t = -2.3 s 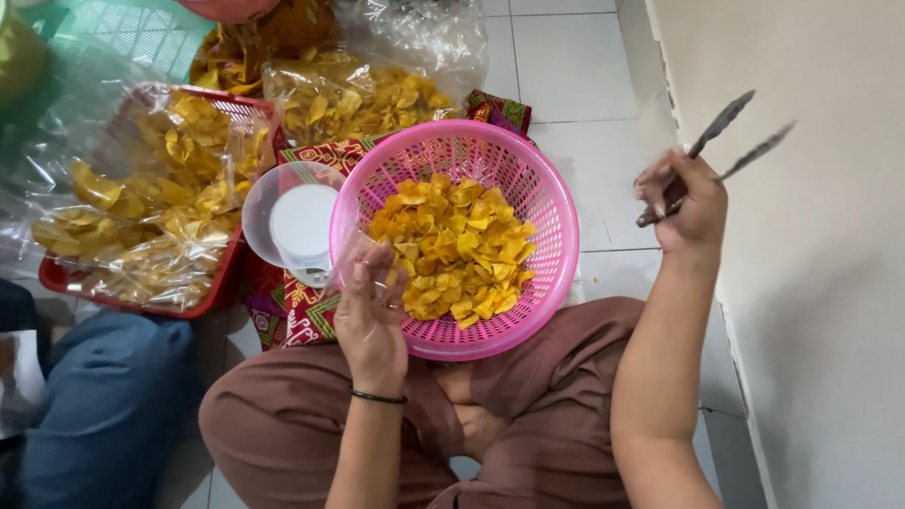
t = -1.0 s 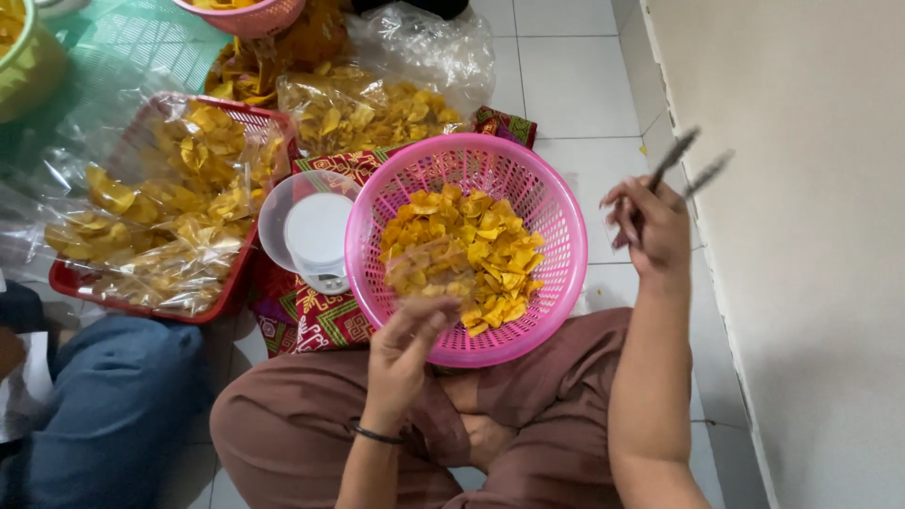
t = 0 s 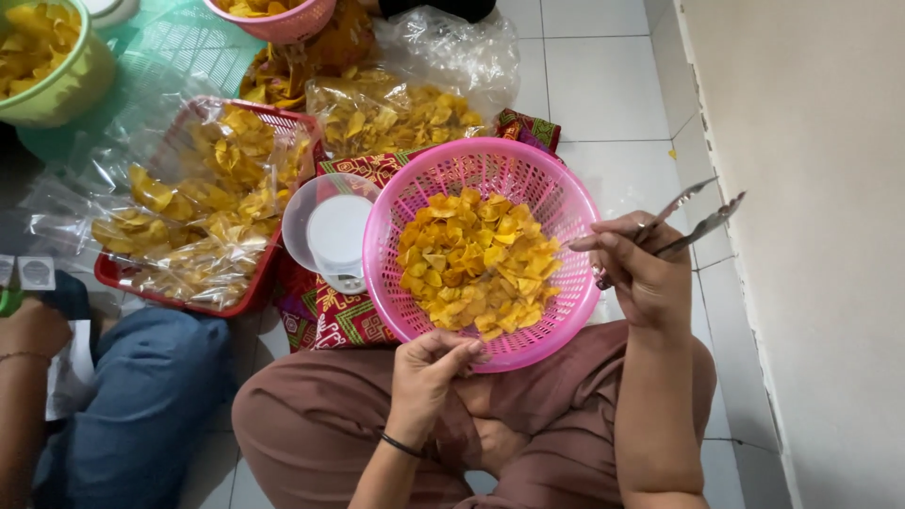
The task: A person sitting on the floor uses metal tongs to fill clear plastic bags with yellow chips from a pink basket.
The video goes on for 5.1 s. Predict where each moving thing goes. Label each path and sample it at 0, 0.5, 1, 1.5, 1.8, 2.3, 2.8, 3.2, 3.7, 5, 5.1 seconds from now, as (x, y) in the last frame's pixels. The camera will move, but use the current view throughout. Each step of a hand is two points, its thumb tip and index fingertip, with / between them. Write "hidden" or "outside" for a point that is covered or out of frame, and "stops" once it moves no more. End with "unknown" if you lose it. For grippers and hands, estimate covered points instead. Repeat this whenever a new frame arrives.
metal tongs: (669, 238) (648, 245) (639, 248) (631, 238) (615, 241) (515, 386) (487, 385) (506, 357) (517, 328) (484, 353) (481, 352)
small clear plastic bag: (512, 294) (501, 292) (502, 290) (492, 291) (482, 285) (437, 278) (430, 279) (439, 281) (442, 291) (431, 326) (428, 323)
left hand: (473, 347)/(475, 345) (449, 336)/(432, 339) (443, 333)/(449, 316) (435, 328)/(452, 325) (444, 331)/(445, 328) (412, 322)/(387, 298) (434, 334)/(430, 316) (442, 345)/(422, 309) (483, 372)/(449, 322) (450, 331)/(448, 299) (447, 331)/(444, 297)
right hand: (612, 240)/(602, 227) (588, 247)/(593, 247) (585, 248)/(585, 248) (585, 236)/(586, 237) (572, 245)/(573, 241) (515, 423)/(488, 358) (484, 428)/(470, 371) (503, 383)/(507, 369) (505, 360)/(522, 307) (489, 398)/(497, 332) (493, 393)/(509, 323)

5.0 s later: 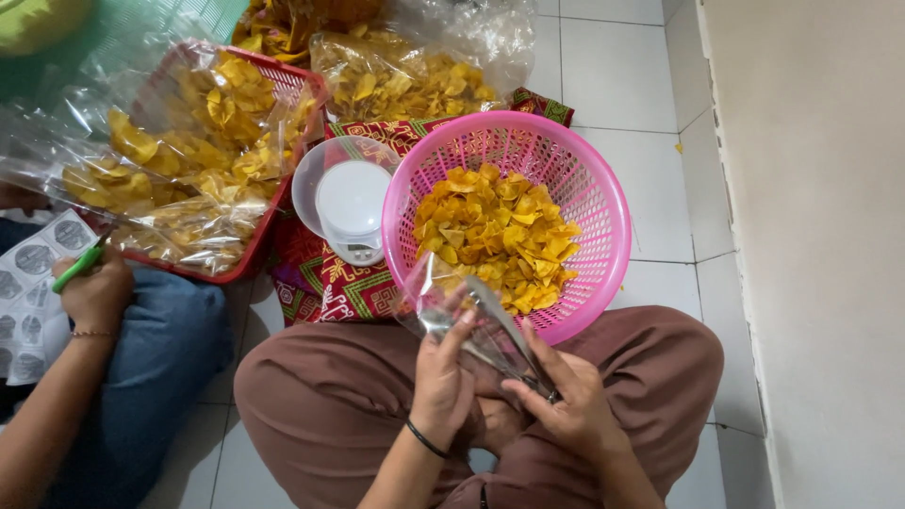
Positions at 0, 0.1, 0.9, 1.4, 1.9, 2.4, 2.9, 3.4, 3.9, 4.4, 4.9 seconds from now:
metal tongs: (506, 344) (503, 343) (510, 345) (500, 374) (539, 282) (541, 271) (542, 246) (512, 257) (552, 256) (507, 279) (476, 282)
small clear plastic bag: (450, 314) (446, 310) (448, 319) (410, 342) (311, 232) (264, 233) (266, 232) (310, 233) (316, 237) (322, 237) (328, 238)
left hand: (471, 320)/(466, 286) (468, 320)/(462, 284) (468, 335)/(467, 300) (405, 308)/(406, 291) (284, 200)/(286, 194) (229, 207)/(234, 205) (235, 209)/(239, 208) (290, 208)/(288, 192) (295, 212)/(294, 195) (303, 210)/(303, 194) (313, 217)/(313, 199)
right hand: (508, 389)/(523, 323) (512, 385)/(536, 314) (529, 374)/(558, 309) (525, 413)/(524, 336) (549, 309)/(543, 261) (525, 302)/(523, 254) (525, 250)/(557, 218) (482, 268)/(502, 237) (522, 254)/(558, 233) (479, 296)/(498, 244) (445, 295)/(465, 250)

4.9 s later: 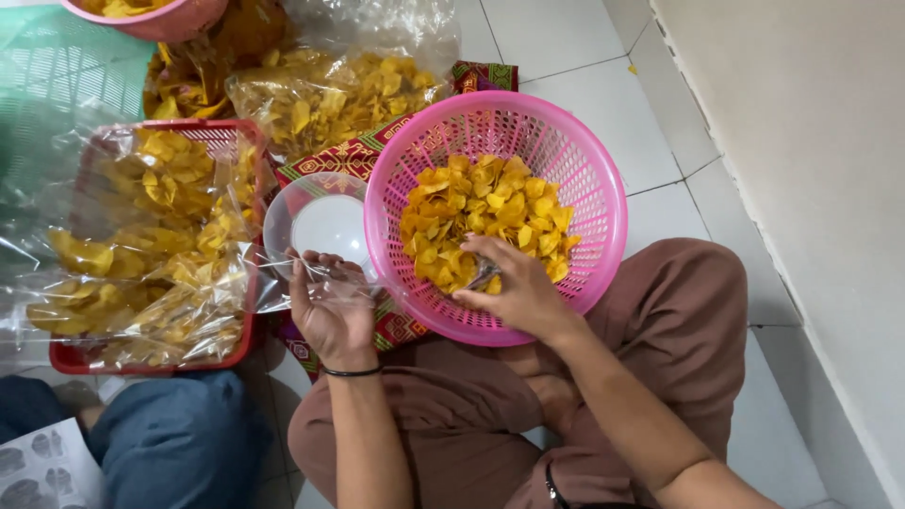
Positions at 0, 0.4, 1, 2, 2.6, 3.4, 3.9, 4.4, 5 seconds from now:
metal tongs: (481, 273) (547, 212) (527, 229) (496, 236) (551, 226) (491, 251) (526, 255) (471, 296) (488, 273)
small yellow chip: hidden hidden hidden hidden hidden hidden (430, 276) (384, 285) (339, 266)
left hand: (296, 267)/(289, 248) (295, 263)/(288, 245) (298, 264)/(292, 244) (293, 269)/(283, 253) (301, 270)/(293, 253) (300, 271)/(294, 252) (300, 265)/(299, 246) (322, 264)/(320, 234) (300, 261)/(312, 239)
right hand: (455, 296)/(460, 246) (519, 227)/(549, 190) (503, 250)/(514, 194) (480, 244)/(495, 199) (527, 253)/(544, 189) (474, 265)/(478, 242) (515, 259)/(513, 236) (443, 312)/(450, 282) (463, 300)/(479, 247)

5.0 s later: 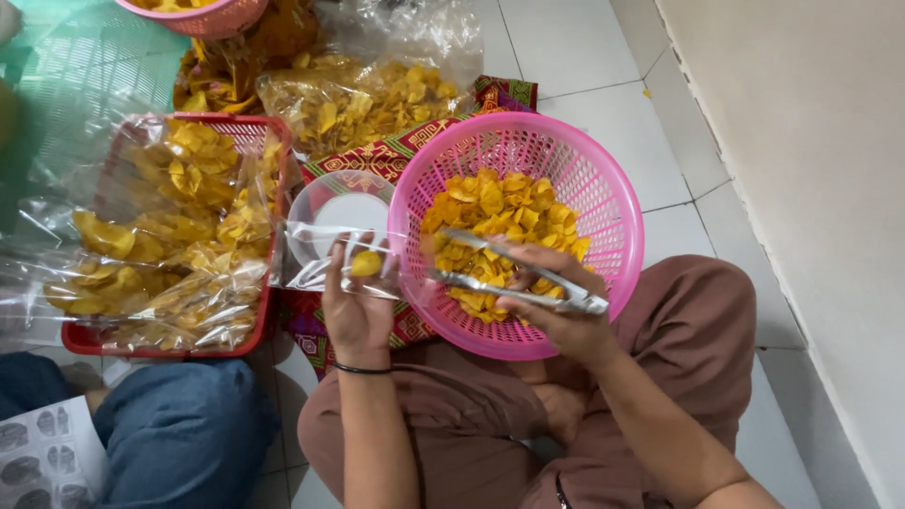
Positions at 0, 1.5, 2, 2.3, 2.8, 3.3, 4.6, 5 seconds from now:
metal tongs: (516, 276) (597, 258) (633, 259) (664, 316) (654, 368) (652, 332) (739, 326) (747, 323)
small clear plastic bag: (353, 262) (348, 273) (362, 268) (410, 288) (454, 310) (530, 309) (593, 320) (623, 303)
small yellow chip: (366, 263) (305, 277) (315, 274) (352, 275) (402, 295) (500, 302) hidden hidden
long yellow chip: hidden (501, 250) (541, 245) (530, 301) (539, 335) (565, 291) (558, 318) (580, 308)
left hand: (331, 254)/(342, 235) (317, 262)/(326, 251) (339, 254)/(343, 242) (384, 266)/(389, 253) (429, 298)/(437, 280) (521, 296)/(550, 276) (519, 348)/(559, 303) (579, 401)/(565, 386)
right hand: (490, 301)/(509, 251) (601, 266)/(604, 248) (647, 267)/(644, 247) (645, 336)/(653, 312) (628, 376)/(629, 372) (637, 334)/(632, 323) (728, 363)/(720, 322) (721, 360)/(730, 326)

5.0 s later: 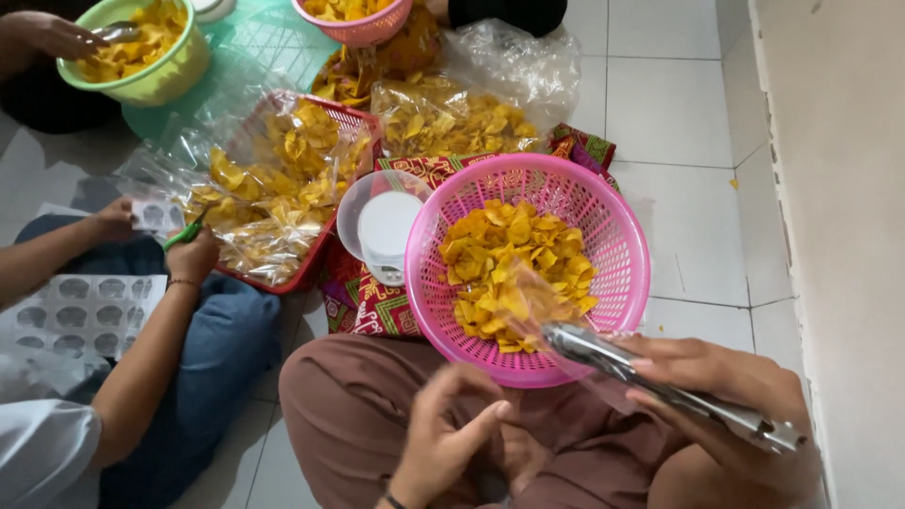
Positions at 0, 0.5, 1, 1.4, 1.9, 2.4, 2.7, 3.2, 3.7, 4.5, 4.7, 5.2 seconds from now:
metal tongs: (667, 386) (696, 457) (696, 275) (548, 263) (538, 279) (524, 287) (544, 255) (566, 247) (545, 249) (540, 260) (585, 242) (595, 249)
small clear plastic bag: (559, 328) (545, 416) (461, 327) (376, 294) (364, 286) (363, 280) (363, 282) (368, 283) (365, 285) (363, 283) (354, 276) (353, 275)
long yellow chip: (518, 318) (496, 389) (411, 360) (393, 352) (389, 350) (389, 345) (388, 347) (388, 342) (383, 343) (381, 341) (375, 341) (374, 342)
left hand: (501, 411)/(497, 395) (533, 420)/(519, 337) (435, 365)/(417, 338) (419, 345)/(399, 326) (421, 345)/(396, 318) (423, 340)/(397, 315) (421, 340)/(397, 315) (420, 335)/(391, 307) (414, 332)/(385, 302) (414, 327)/(381, 299) (406, 326)/(375, 300) (402, 325)/(372, 301)
right hand: (635, 416)/(645, 380) (689, 499)/(673, 459) (674, 327)/(711, 241) (529, 273)/(550, 240) (517, 291)/(525, 255) (508, 300)/(530, 264) (528, 265)/(546, 234) (548, 264)/(555, 236) (528, 266)/(534, 224) (527, 275)/(524, 252) (564, 269)/(581, 218) (570, 275)/(588, 222)

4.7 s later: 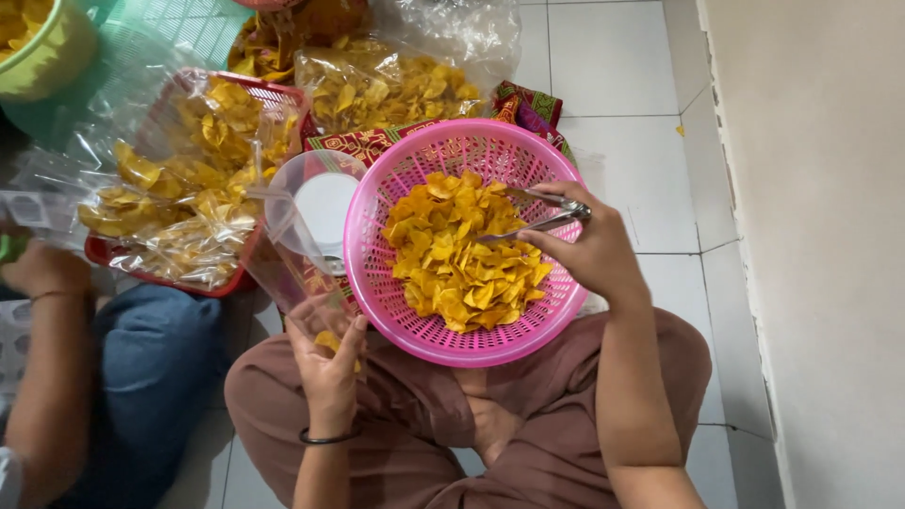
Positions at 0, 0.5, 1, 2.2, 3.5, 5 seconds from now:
metal tongs: (537, 215) (548, 222) (522, 239) (533, 225) (549, 212) (612, 203)
small clear plastic bag: (297, 276) (296, 275) (303, 275) (292, 274) (338, 290) (347, 241)
long yellow chip: (330, 342) (328, 343) (333, 344) (326, 344) (358, 343) hidden
left hand: (361, 322)/(325, 298) (357, 322)/(322, 300) (364, 324)/(327, 299) (356, 322)/(321, 301) (384, 330)/(356, 303) (389, 266)/(356, 239)
right hand: (519, 245)/(532, 190) (525, 251)/(539, 194) (506, 250)/(499, 223) (521, 244)/(519, 218) (532, 231)/(535, 203) (626, 201)/(622, 190)

